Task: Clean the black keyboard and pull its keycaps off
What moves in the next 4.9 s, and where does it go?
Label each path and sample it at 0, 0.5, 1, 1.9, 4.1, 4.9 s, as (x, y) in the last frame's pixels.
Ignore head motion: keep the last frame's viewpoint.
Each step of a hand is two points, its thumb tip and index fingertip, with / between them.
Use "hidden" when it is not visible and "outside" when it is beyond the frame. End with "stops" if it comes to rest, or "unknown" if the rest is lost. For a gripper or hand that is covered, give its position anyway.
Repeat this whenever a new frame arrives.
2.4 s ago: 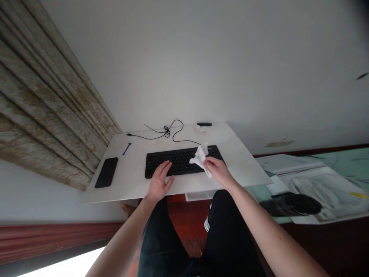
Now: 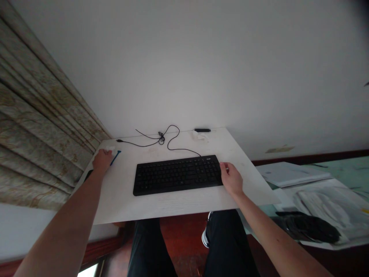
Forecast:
dark-handled keycap pulling tool: (202, 130) (202, 130) (202, 130) (202, 130) hidden (241, 172)
left hand: (112, 152)/(106, 153) (114, 158)/(114, 155) (125, 160)/(127, 155) (147, 182)/(146, 172) (139, 180)/(138, 172) (142, 184)/(141, 175)
right hand: (222, 163)/(220, 166) (221, 163)/(220, 167) (222, 163)/(220, 167) (213, 135)/(214, 133) unknown

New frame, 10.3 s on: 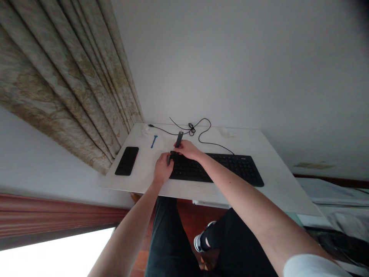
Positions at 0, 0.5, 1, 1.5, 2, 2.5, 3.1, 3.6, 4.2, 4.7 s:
dark-handled keycap pulling tool: (179, 140) (177, 141) (175, 141) (176, 141) (177, 140) (174, 143) (174, 146) (175, 136) (177, 140) (175, 142)
left hand: (171, 160)/(172, 155) (170, 158)/(171, 151) (172, 153)/(174, 153) stops

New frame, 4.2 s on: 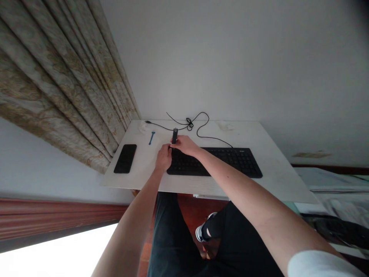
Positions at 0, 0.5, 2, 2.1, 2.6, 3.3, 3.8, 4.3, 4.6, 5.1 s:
dark-handled keycap pulling tool: (175, 136) (172, 138) (173, 131) (174, 131) (184, 128) (289, 156) (285, 153) (242, 137) (191, 133) (182, 136)
black keycap: hidden hidden hidden (171, 148) (168, 148) (166, 143) stops
right hand: (170, 147)/(170, 145) (169, 148)/(168, 147) (167, 143)/(170, 141) (167, 143)/(170, 141) (176, 139)/(177, 137) (267, 151)/(267, 153) (265, 151)/(265, 152) (225, 138)/(225, 137) (182, 140)/(183, 140) (175, 146)/(176, 144)

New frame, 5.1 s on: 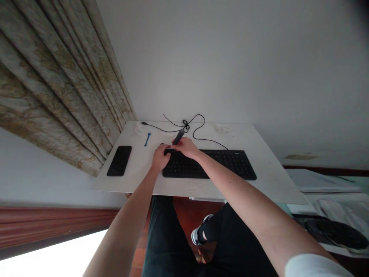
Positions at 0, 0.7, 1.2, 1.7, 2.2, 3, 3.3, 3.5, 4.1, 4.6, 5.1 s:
dark-handled keycap pulling tool: (178, 138) (180, 138) (177, 139) (174, 134) (177, 134) (270, 141) (284, 156) (281, 155) (274, 148) (186, 138) (179, 140)
right hand: (171, 148)/(172, 146) (172, 149)/(172, 146) (171, 149)/(171, 148) (166, 146)/(170, 144) (168, 145)/(172, 144) (247, 140)/(249, 141) (262, 150)/(265, 153) (261, 150)/(264, 153) (252, 145)/(255, 146) (178, 147)/(179, 146) (175, 150)/(174, 148)

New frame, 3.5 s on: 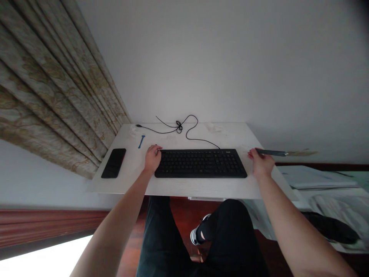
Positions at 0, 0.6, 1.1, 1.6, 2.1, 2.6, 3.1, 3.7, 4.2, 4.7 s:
dark-handled keycap pulling tool: (270, 152) (263, 146) (177, 139) (171, 141) (172, 137) (174, 137) (172, 137) (172, 134) (214, 132) (234, 138)
left hand: (159, 151)/(163, 150) (166, 152)/(168, 152) (166, 153)/(168, 150) (165, 151)/(167, 152) (166, 153)/(168, 153) (166, 154)/(168, 153) (166, 154)/(168, 152) (166, 153)/(168, 152) (164, 152)/(165, 151) (163, 148)/(165, 147)
right hand: (251, 148)/(255, 150) (242, 144)/(245, 144) (169, 148)/(171, 147) (167, 151)/(166, 149) (166, 150)/(167, 147) (165, 147)/(167, 146) (166, 147)/(167, 146) (165, 146)/(168, 143) (200, 138)/(202, 138) unknown

